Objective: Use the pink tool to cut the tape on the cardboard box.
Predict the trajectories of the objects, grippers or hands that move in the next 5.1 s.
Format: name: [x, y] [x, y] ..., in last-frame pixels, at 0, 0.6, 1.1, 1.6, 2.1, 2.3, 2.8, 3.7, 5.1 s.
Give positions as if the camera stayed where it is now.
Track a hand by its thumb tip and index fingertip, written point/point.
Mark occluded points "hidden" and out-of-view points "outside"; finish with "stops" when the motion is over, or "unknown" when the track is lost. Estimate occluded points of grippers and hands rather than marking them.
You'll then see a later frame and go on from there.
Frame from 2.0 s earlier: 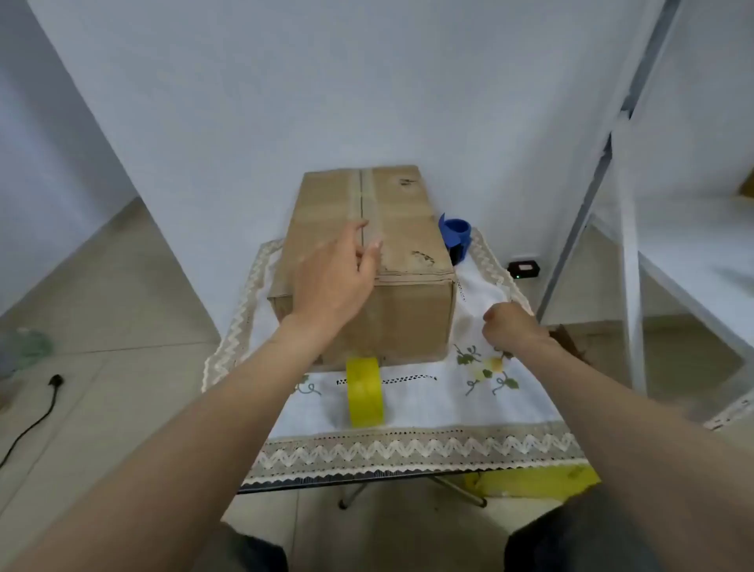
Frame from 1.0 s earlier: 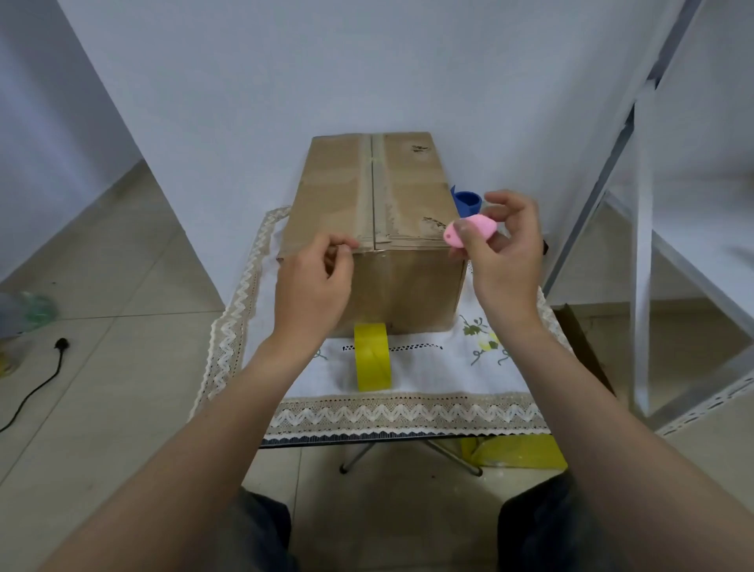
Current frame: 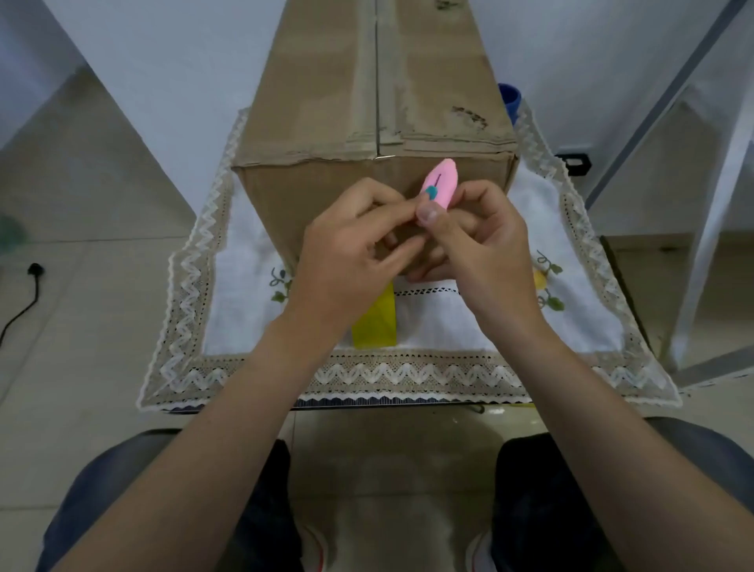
pink mini cutter: [438, 189] [407, 230] [429, 218] [424, 221] [402, 250] [389, 266] [377, 270] [402, 264] [523, 248]
left hand: [413, 225]/[416, 201] [386, 215]/[391, 200] [338, 233]/[332, 248] [374, 279]/[364, 256] [375, 282]/[369, 261] [376, 289]/[372, 267] [382, 306]/[372, 268] [383, 308]/[371, 266] [389, 323]/[372, 268]
right hand: [424, 209]/[439, 214] [410, 240]/[387, 222] [422, 224]/[413, 221] [412, 222]/[401, 199] [383, 257]/[391, 249] [374, 274]/[388, 266] [363, 278]/[368, 268] [384, 266]/[395, 268] [389, 276]/[406, 314]

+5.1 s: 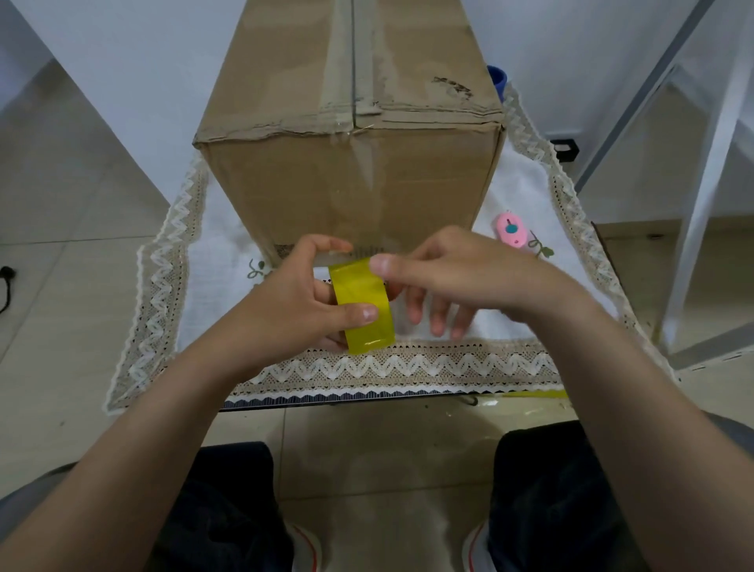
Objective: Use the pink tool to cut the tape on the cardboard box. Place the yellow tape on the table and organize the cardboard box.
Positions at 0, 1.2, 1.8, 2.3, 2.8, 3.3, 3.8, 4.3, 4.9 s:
yellow tape roll: [362, 305] [547, 165] [520, 180] [515, 176] stops
clear tape strip: [365, 198] [352, 191] [356, 190] [360, 190] [351, 193] stops
left hand: [373, 310]/[354, 253] [351, 241]/[358, 256] [349, 243]/[356, 257] [344, 245]/[350, 256] [346, 241]/[350, 250] stops
right hand: [371, 260]/[391, 301] [522, 182]/[524, 190] [529, 177]/[521, 159] [530, 84]/[508, 73] [320, 110]/[318, 102] [324, 134]/[327, 94] [321, 120]/[336, 93] [326, 185]/[343, 91] [350, 192]/[359, 95]

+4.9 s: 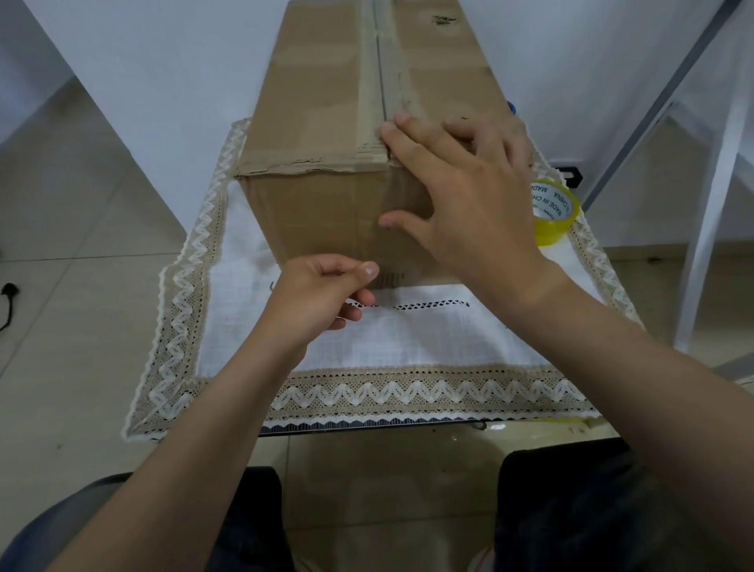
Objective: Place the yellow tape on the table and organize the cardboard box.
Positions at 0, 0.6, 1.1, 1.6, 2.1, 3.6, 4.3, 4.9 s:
left hand: [374, 261]/[374, 272] [375, 264]/[376, 273] [373, 262]/[375, 271] [371, 258]/[372, 266] [371, 256]/[374, 263] [370, 260]/[376, 259] [370, 266]/[374, 261] [368, 280]/[376, 288]
right hand: [378, 220]/[390, 130] [388, 219]/[396, 130] [396, 208]/[403, 131] [357, 209]/[410, 148] [356, 226]/[411, 145] [393, 253]/[418, 139] [379, 205]/[418, 141] [372, 256]/[417, 145]

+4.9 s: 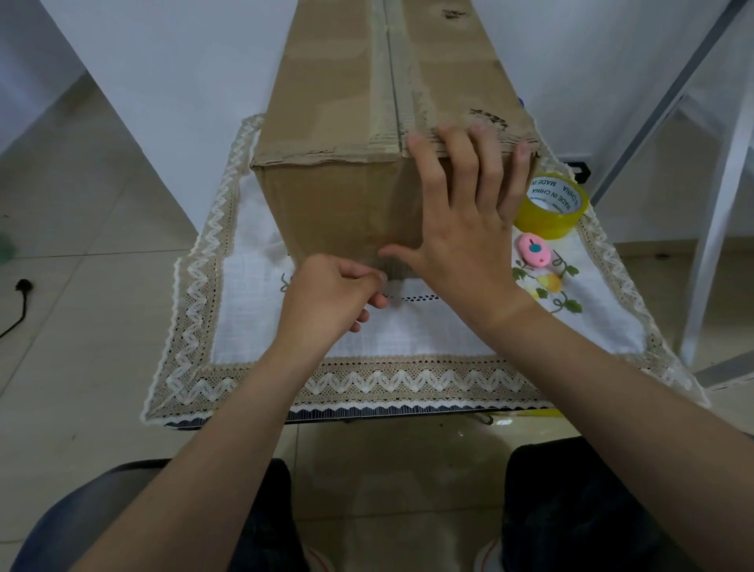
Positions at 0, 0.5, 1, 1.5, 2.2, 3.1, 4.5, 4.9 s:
left hand: [379, 271]/[387, 279] [368, 225]/[364, 231] [389, 127]/[384, 128] [372, 155]/[388, 122] [380, 146]/[385, 130] [404, 181]/[380, 134] [397, 191]/[378, 128] [384, 147]/[379, 116]
right hand: [383, 248]/[429, 137] [371, 242]/[424, 137] [395, 138]/[416, 141] [369, 150]/[421, 143] [402, 145]/[415, 133] [396, 152]/[425, 140] [392, 223]/[439, 143] [404, 148]/[427, 147]

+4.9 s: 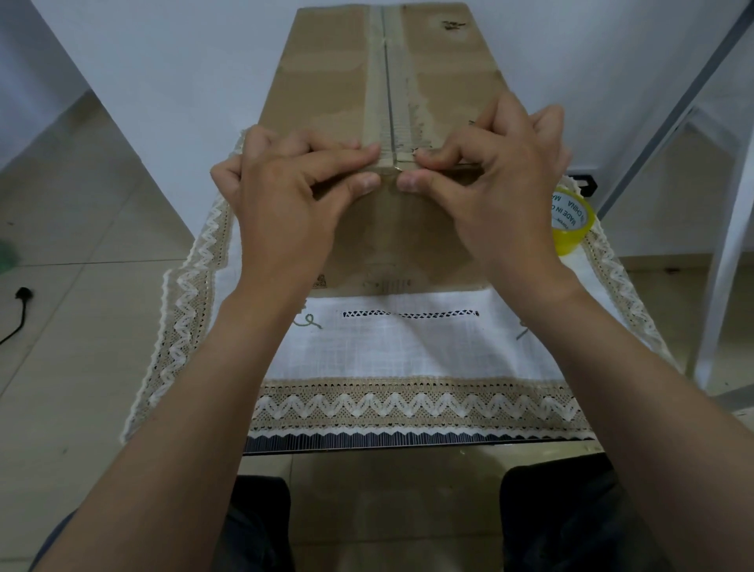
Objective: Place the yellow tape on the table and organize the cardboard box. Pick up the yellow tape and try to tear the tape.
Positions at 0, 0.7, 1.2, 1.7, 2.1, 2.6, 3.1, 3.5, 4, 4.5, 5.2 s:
yellow tape roll: [569, 221] [569, 221] [569, 221] [569, 221] [560, 214] [549, 207] [526, 274] [429, 318] [425, 310] [413, 310] [414, 312]
left hand: [376, 165]/[371, 133] [384, 211]/[367, 141] [376, 269]/[349, 140] [392, 266]/[353, 137] [443, 245]/[408, 159] [436, 254]/[449, 260] [456, 292]/[471, 275] [429, 295]/[445, 302] [432, 320]/[436, 318] [419, 308]/[426, 300] [432, 320]/[436, 311]
right hand: [398, 166]/[423, 164] [393, 179]/[425, 155] [393, 265]/[433, 152] [464, 217]/[495, 159] [546, 204]/[523, 216] [546, 222]/[524, 213] [539, 246]/[533, 226] [459, 291]/[458, 272] [430, 303]/[428, 286] [433, 319]/[424, 311] [439, 310]/[434, 293]

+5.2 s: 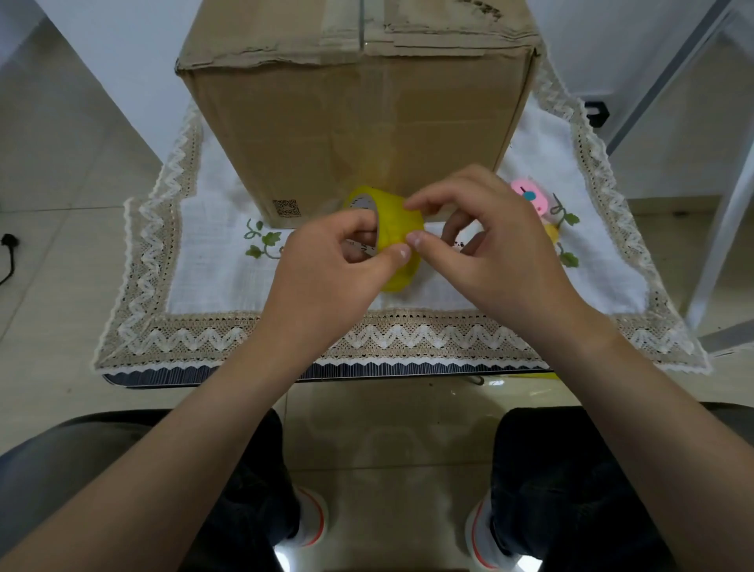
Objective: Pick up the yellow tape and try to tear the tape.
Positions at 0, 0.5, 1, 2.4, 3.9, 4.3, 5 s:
yellow tape roll: [386, 238] [390, 243] [406, 254] [406, 251] [401, 252] [396, 249] [387, 247]
left hand: [406, 247]/[409, 235] [414, 259]/[403, 265] [414, 251]/[409, 266] [405, 217]/[396, 253] [419, 229]/[412, 247] [411, 223]/[406, 245] [411, 221]/[385, 245]
right hand: [413, 235]/[408, 216] [410, 238]/[406, 231] [422, 229]/[422, 233] [440, 205]/[438, 209] [441, 205]/[438, 214] [440, 203]/[440, 210] [444, 196]/[441, 199]

